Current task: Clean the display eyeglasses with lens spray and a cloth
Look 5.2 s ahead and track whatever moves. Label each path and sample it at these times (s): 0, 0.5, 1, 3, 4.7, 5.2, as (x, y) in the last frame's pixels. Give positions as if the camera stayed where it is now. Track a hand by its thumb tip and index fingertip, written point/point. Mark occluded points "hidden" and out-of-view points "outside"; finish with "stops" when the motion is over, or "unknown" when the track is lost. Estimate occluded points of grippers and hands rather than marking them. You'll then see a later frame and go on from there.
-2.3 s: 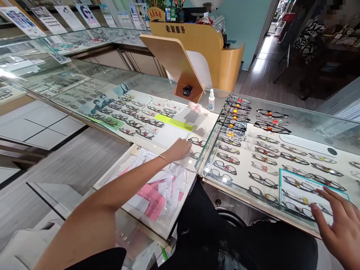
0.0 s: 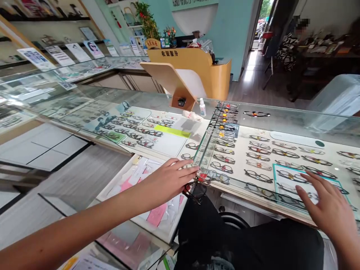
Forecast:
two dark eyeglasses with red and orange tags: (196, 187) (180, 189) (191, 147) hidden (197, 133) (197, 133)
left hand: (185, 183)/(199, 179) (170, 187)/(181, 187) (184, 149)/(191, 146) unknown

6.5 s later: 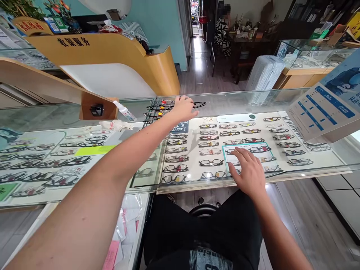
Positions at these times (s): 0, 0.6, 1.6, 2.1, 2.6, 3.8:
black eyeglasses with orange tag: (195, 104) (90, 244) (147, 131) (144, 130) (141, 129) (141, 129)
left hand: (199, 111)/(196, 109) (96, 246)/(106, 242) (150, 135)/(149, 132) unknown
right hand: (230, 162)/(231, 152) (230, 163)/(233, 152) (223, 169)/(230, 149) unknown

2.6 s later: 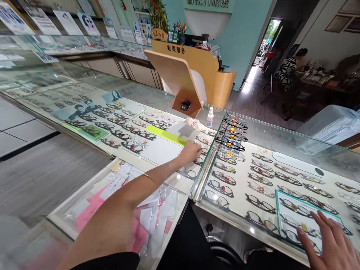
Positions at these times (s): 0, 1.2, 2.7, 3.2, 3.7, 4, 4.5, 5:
thin black eyeglasses with orange tag: (229, 145) (232, 143) (155, 171) (165, 154) (165, 154) (165, 154) (165, 155) (167, 162)
left hand: (201, 152)/(200, 151) (230, 150)/(227, 148) (149, 177)/(157, 173) (159, 159)/(165, 157) (159, 159)/(167, 156) (158, 160)/(165, 158) (156, 164)/(163, 159) (141, 263)/(142, 260)

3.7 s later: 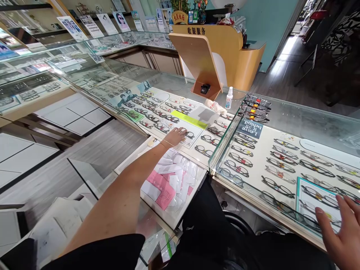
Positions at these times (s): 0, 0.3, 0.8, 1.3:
left hand: (181, 138)/(188, 136) (181, 138)/(186, 138) (179, 142)/(184, 139) (172, 202)/(172, 200)

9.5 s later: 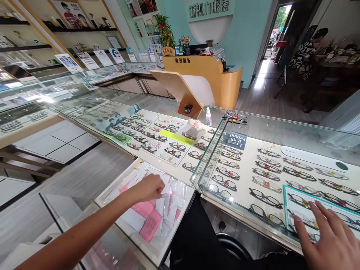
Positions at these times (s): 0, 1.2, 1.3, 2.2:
two dark eyeglasses with red tags: (235, 119) (237, 118) (237, 117) (171, 222)
left hand: (158, 193)/(156, 195) (234, 120)/(235, 118) (234, 119)/(236, 118) (161, 217)/(181, 216)

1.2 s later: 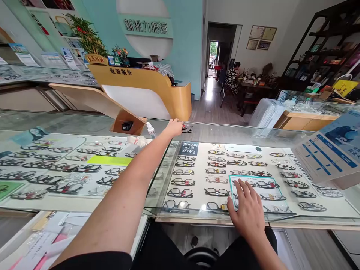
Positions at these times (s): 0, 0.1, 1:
two dark eyeglasses with red tags: (184, 128) (184, 128) outside
left hand: (182, 131)/(183, 129) (182, 130)/(183, 129) outside/(109, 264)

